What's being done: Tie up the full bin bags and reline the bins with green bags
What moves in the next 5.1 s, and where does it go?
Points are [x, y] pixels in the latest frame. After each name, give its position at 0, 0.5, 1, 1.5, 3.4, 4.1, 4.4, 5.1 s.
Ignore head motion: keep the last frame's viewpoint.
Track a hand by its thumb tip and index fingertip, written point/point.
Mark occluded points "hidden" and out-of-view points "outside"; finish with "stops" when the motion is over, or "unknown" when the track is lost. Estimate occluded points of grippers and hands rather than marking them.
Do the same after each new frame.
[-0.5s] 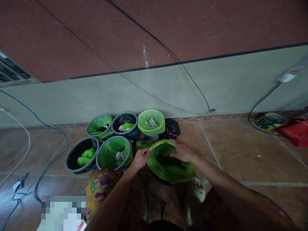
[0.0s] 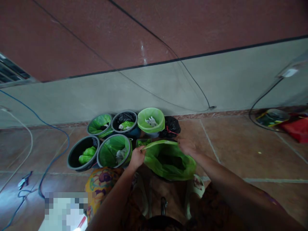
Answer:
left hand: [145, 150]/[148, 151] [145, 150]/[147, 152] [154, 154]/[155, 155] [147, 154]/[148, 153] [145, 158]/[146, 159] [145, 159]/[146, 161] [138, 160]/[139, 157] [144, 155]/[144, 157]
right hand: [181, 146]/[180, 147] [180, 152]/[178, 142] [171, 146]/[171, 148] unknown

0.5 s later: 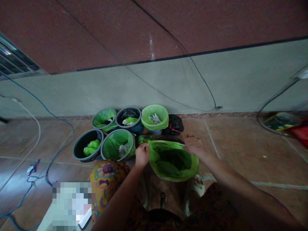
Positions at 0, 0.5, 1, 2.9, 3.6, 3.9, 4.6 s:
left hand: [148, 146]/[150, 147] [157, 150]/[158, 151] [150, 149]/[151, 149] [147, 153]/[149, 155] [148, 155]/[149, 157] [140, 155]/[142, 153] [146, 151]/[147, 153]
right hand: [183, 150]/[181, 140] [175, 143]/[174, 145] unknown

